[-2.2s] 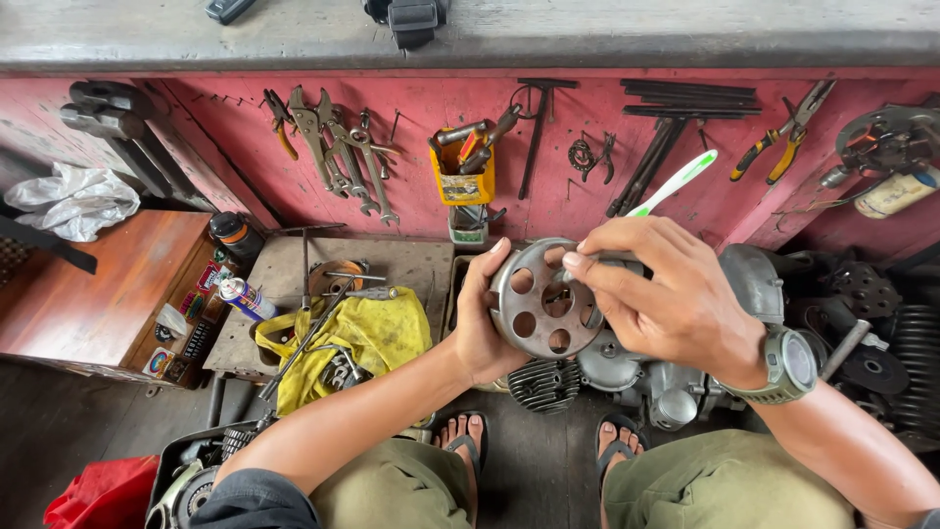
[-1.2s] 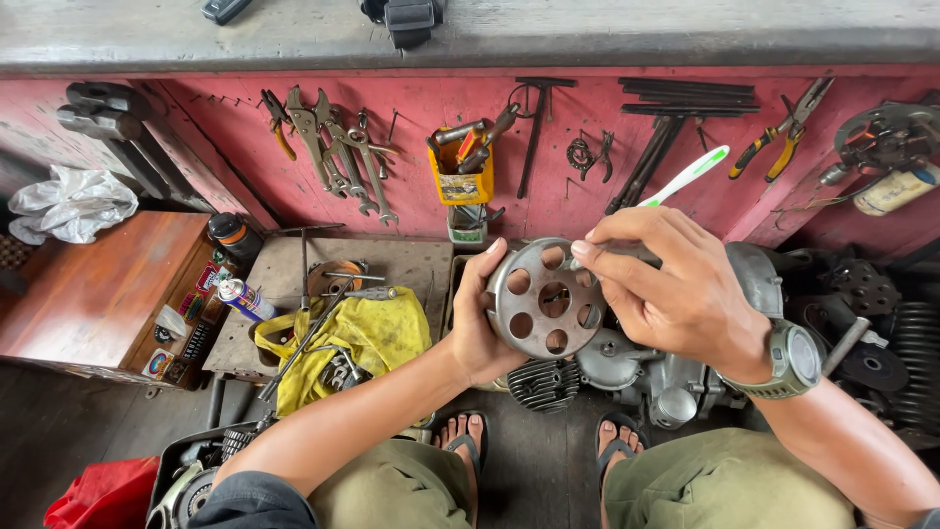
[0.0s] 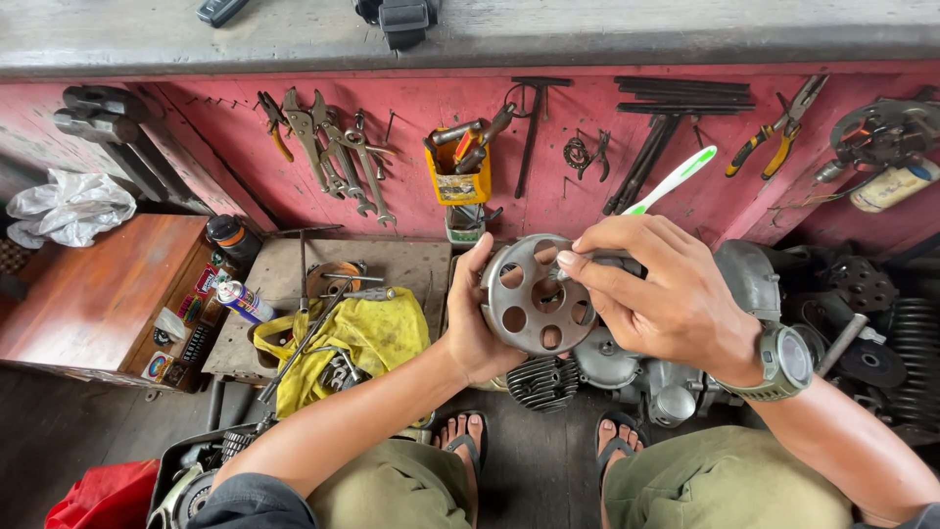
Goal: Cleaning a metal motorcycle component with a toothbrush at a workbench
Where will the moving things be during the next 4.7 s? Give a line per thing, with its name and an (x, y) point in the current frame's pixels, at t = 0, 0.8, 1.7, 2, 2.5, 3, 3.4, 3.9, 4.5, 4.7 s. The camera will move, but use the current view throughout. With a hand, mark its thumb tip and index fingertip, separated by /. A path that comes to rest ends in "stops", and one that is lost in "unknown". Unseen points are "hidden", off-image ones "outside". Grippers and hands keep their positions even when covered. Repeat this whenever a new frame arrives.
white and green toothbrush: (636, 210) (651, 199) (640, 208) (639, 207) (643, 205) (646, 209) (651, 209) (658, 208) (664, 208) (650, 216)
right hand: (588, 260)/(573, 273) (601, 248)/(582, 260) (592, 261)/(577, 271) (590, 259)/(576, 273) (595, 257)/(580, 271) (595, 255)/(582, 269) (595, 251)/(583, 264) (594, 248)/(587, 260) (605, 244)/(597, 252) (592, 257)/(583, 273)

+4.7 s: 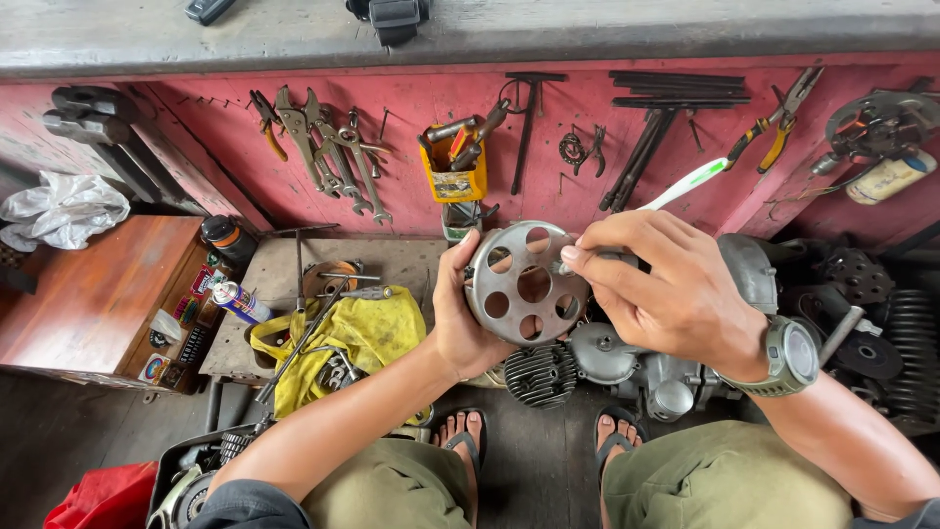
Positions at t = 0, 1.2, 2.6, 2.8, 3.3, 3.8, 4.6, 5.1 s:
white and green toothbrush: (646, 210) (658, 202) (641, 223) (641, 216) (638, 220) (636, 218) (640, 216) (626, 226)
left hand: (472, 223)/(552, 231) (472, 226)/(548, 235) (456, 216)/(541, 216) (458, 218)/(541, 223) (451, 223)/(529, 225) (459, 218)/(541, 219) stops
right hand: (589, 252)/(580, 268) (597, 241)/(587, 253) (585, 274)/(576, 286) (589, 264)/(578, 275) (588, 269)/(578, 282) (587, 269)/(572, 279) (590, 263)/(578, 276) (581, 279)/(563, 289)

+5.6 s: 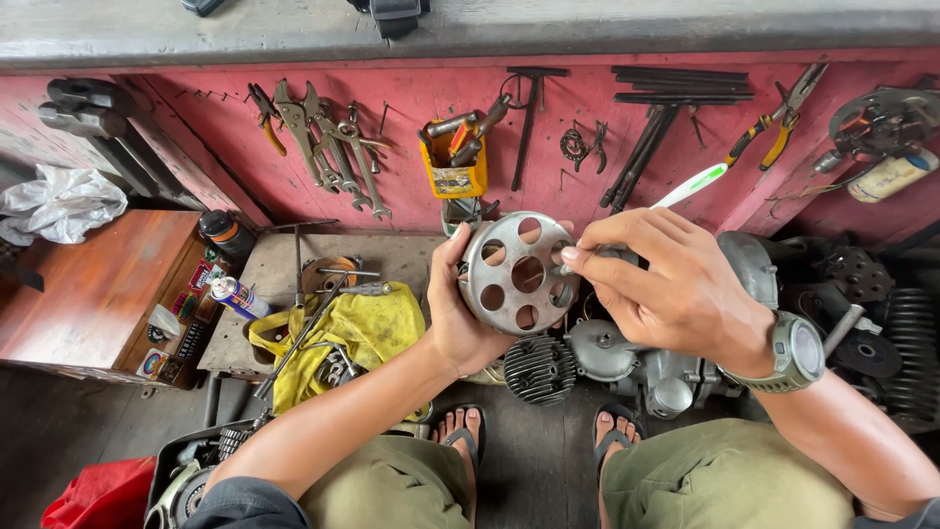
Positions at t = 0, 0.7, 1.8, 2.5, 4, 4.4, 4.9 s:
round metal clutch housing with holes: (520, 273) (503, 268) (511, 272) (507, 270) (528, 277) (530, 275) (539, 281)
white and green toothbrush: (646, 212) (671, 212) (655, 217) (653, 216) (644, 227) (642, 229) (639, 235)
left hand: (462, 217)/(540, 220) (438, 219)/(523, 215) (447, 217)/(537, 221) (448, 227)/(536, 218) (475, 236)/(551, 235) (471, 239)/(550, 228) (492, 245)/(562, 235)
right hand: (591, 258)/(581, 270) (614, 236)/(604, 236) (594, 252)/(589, 264) (602, 253)/(574, 250) (584, 261)/(567, 253) (589, 254)/(575, 248) (580, 268)/(563, 260)

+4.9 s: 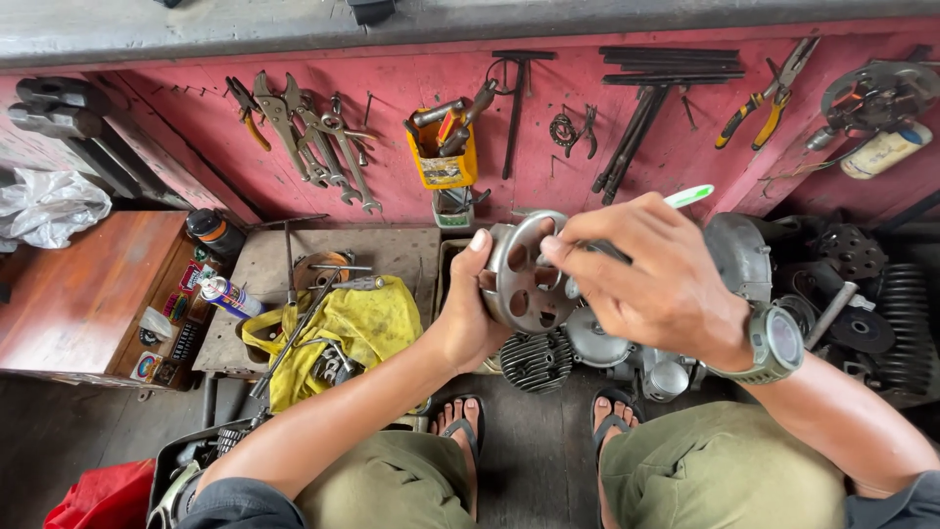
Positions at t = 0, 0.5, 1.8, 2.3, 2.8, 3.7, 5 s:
white and green toothbrush: (629, 223) (613, 221) (619, 199) (607, 221) (635, 204) (599, 203) (604, 196)
left hand: (481, 237)/(553, 224) (488, 234)/(529, 261) (487, 232)/(552, 247) (490, 231)/(556, 243) (478, 232)/(554, 234) stops
right hand: (569, 258)/(552, 251) (569, 260)/(545, 254) (580, 242)/(552, 241) (570, 275)/(535, 278) (584, 243)/(569, 235) (598, 256)/(550, 269) (591, 248)/(553, 258)

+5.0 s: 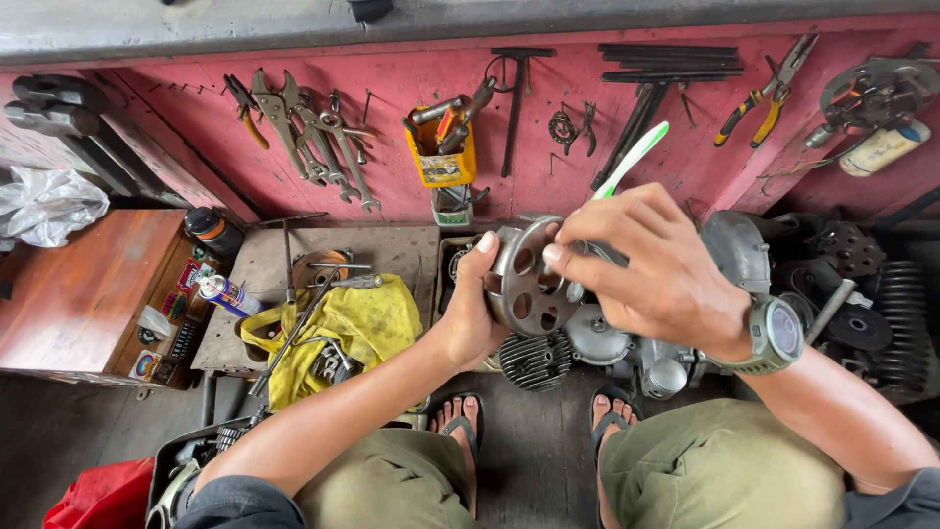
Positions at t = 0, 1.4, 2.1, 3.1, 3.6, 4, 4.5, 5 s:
round metal clutch housing with holes: (535, 275) (530, 267) (523, 265) (527, 264) (533, 266) (519, 260) (527, 266) (520, 263)
white and green toothbrush: (604, 194) (610, 204) (613, 206) (607, 195) (597, 210) (619, 206) (611, 213) (605, 225)
left hand: (488, 236)/(557, 230) (482, 236)/(548, 225) (466, 236)/(532, 227) (482, 249)/(543, 211) (488, 242)/(553, 228) (458, 221)/(542, 210) (477, 233)/(547, 216) (461, 234)/(545, 203)
right hand: (591, 246)/(553, 256) (575, 237)/(570, 239) (590, 223)/(585, 220) (588, 232)/(568, 237) (596, 253)/(552, 268) (593, 224)/(583, 223) (569, 235)/(569, 237) (565, 246)/(566, 243)

